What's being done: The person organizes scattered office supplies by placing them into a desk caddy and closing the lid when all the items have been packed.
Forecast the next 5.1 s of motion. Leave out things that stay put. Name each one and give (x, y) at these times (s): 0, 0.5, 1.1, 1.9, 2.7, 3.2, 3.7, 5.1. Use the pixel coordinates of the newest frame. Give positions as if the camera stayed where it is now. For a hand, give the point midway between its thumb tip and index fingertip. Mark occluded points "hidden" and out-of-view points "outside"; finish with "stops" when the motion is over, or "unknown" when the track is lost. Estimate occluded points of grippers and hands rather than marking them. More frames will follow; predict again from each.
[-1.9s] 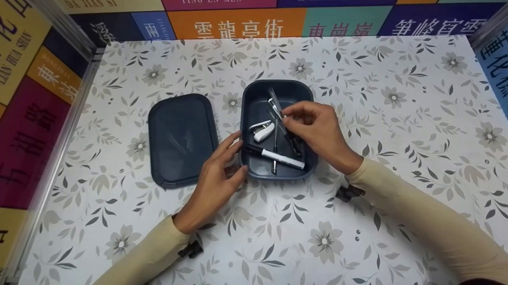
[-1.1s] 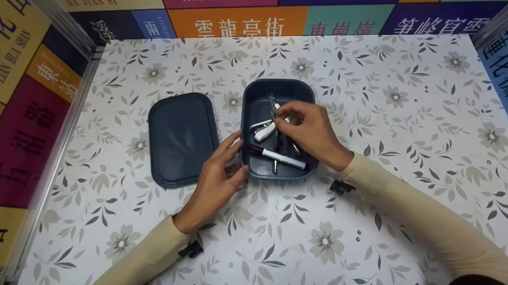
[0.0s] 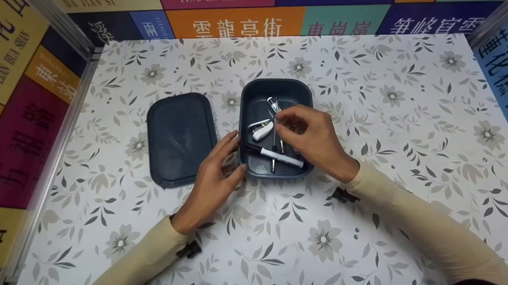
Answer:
left hand: (248, 147) (243, 146) (227, 148) (197, 157) (168, 163) (160, 169) (163, 175) (157, 174)
right hand: (279, 120) (267, 133) (250, 146) (223, 171) (214, 174) (212, 169) (215, 166) (214, 159)

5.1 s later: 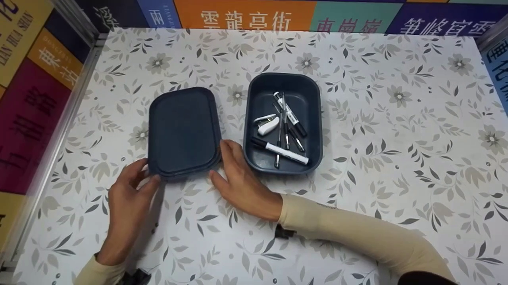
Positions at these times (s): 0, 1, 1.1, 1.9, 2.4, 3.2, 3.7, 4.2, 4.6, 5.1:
dark blue plastic lid: (184, 133) (176, 126) (175, 126) (188, 119) (206, 116) (235, 110) (253, 108) (270, 108) (281, 106) (290, 103)
left hand: (160, 164) (147, 162) (146, 161) (156, 158) (175, 154) (203, 147) (221, 144) (236, 141) (246, 139) (255, 136)
right hand: (219, 152) (217, 146) (218, 145) (232, 142) (251, 139) (279, 137) (297, 137) (314, 138) (324, 138) (335, 136)

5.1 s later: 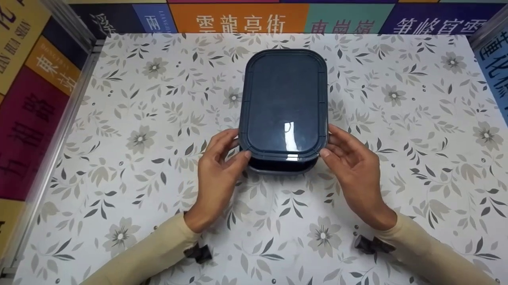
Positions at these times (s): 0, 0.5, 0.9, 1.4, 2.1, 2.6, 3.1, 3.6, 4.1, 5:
dark blue plastic lid: (284, 105) (289, 107) (296, 106) (300, 102) (305, 99) (303, 99) (300, 97) (297, 93) (293, 88) (281, 92)
left hand: (251, 138) (256, 138) (260, 138) (262, 140) (269, 137) (282, 119) (299, 102) (308, 88) (307, 86) (290, 92)
right hand: (329, 136) (335, 138) (340, 140) (344, 133) (347, 122) (343, 121) (336, 122) (326, 124) (310, 129) (294, 134)

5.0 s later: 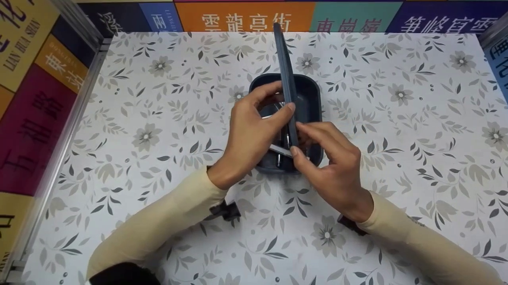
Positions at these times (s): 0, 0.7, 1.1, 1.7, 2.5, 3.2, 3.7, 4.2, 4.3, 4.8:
dark blue plastic lid: (287, 90) (282, 94) (284, 102) (282, 108) (289, 113) (294, 110) (294, 109) (289, 112) (288, 113) (287, 116)
left hand: (295, 90) (279, 92) (275, 97) (267, 105) (264, 109) (262, 107) (257, 107) (253, 109) stops
right hand: (299, 133) (296, 135) (315, 121) (331, 113) (331, 107) (337, 106) (339, 105) (332, 107) (331, 107) (327, 108)

